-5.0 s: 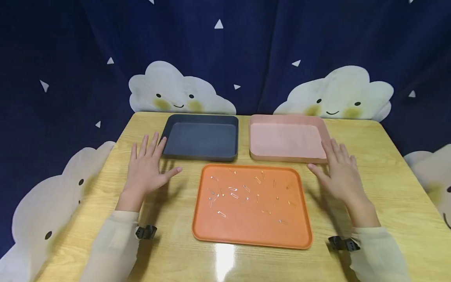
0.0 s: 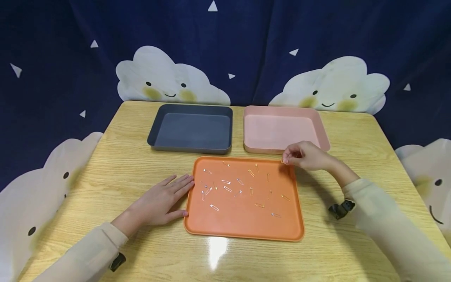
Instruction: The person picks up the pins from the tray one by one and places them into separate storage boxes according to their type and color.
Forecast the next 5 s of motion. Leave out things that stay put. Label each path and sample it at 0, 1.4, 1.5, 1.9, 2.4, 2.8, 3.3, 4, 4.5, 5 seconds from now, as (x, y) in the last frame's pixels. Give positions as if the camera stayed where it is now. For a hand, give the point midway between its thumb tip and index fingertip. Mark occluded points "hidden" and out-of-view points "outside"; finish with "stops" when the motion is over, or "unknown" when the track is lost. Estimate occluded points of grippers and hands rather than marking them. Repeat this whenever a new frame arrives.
small gold safety pin: (282, 162) (288, 125) (286, 126) (282, 128) (282, 130) (283, 131) stops
right hand: (287, 163) (291, 126) (289, 126) (285, 128) (285, 131) (283, 145) (283, 178) (286, 199) (286, 198) (283, 191)

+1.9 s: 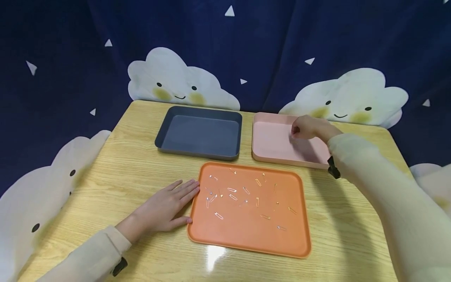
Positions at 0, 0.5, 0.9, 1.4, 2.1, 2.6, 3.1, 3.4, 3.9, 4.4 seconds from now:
gold paper clip: (292, 210) (292, 210) (292, 210) (292, 210) (293, 210) (292, 210) (290, 205) (289, 198) (289, 186) (294, 168)
right hand: (296, 137) (297, 140) (294, 155) (292, 190) (295, 211) (295, 211) (293, 203) (293, 196) (293, 184) (296, 165)

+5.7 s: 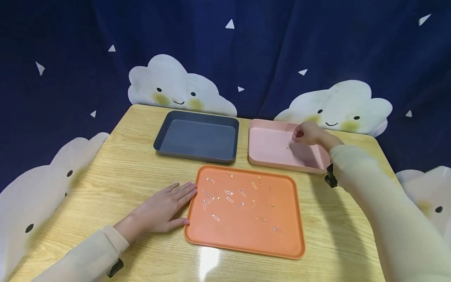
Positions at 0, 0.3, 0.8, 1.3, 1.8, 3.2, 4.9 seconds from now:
thin gold pin: (270, 190) (270, 190) (270, 190) (270, 190) (270, 190) (273, 185) (290, 139)
right hand: (296, 141) (291, 142) (280, 177) (276, 194) (271, 190) (276, 182) (292, 138)

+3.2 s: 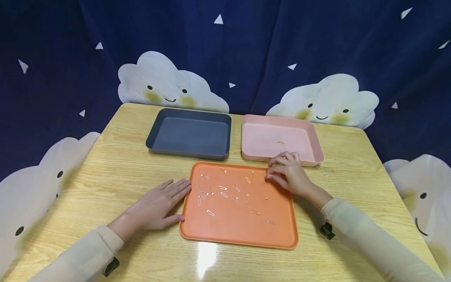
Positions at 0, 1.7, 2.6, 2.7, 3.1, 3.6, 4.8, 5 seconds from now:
thin gold pin: (266, 179) (282, 133) (279, 126) (279, 126) (276, 130) (271, 135) stops
right hand: (269, 177) (283, 132) (282, 126) (281, 126) (275, 134) (268, 176) (265, 203) (265, 202)

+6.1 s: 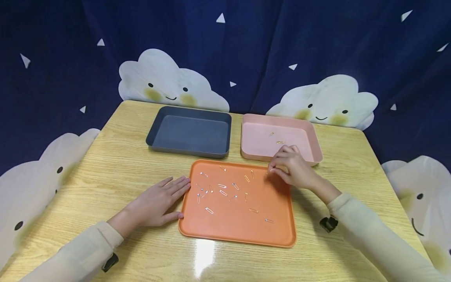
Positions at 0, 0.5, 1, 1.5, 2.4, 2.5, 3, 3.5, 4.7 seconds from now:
gold safety pin: (268, 173) (274, 161) (277, 154) (278, 147) (276, 134) (274, 135) (267, 132) (267, 141) (267, 141)
right hand: (271, 171) (278, 160) (282, 152) (283, 146) (280, 134) (279, 135) (272, 131) (271, 135) (258, 209)

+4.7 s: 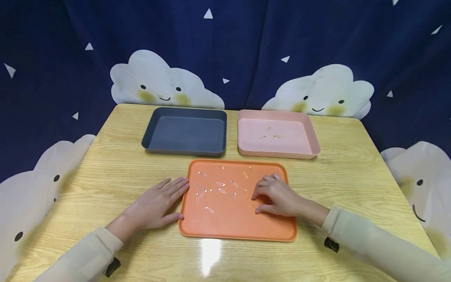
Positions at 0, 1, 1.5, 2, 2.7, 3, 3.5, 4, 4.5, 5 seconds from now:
gold paper clip: (254, 207) (256, 191) (260, 182) (264, 172) (270, 146) (272, 136) (281, 124) (280, 122) (280, 126) (279, 130)
right hand: (256, 206) (259, 189) (264, 180) (267, 172) (273, 146) (277, 136) (286, 124) (286, 121) (285, 123) (276, 146)

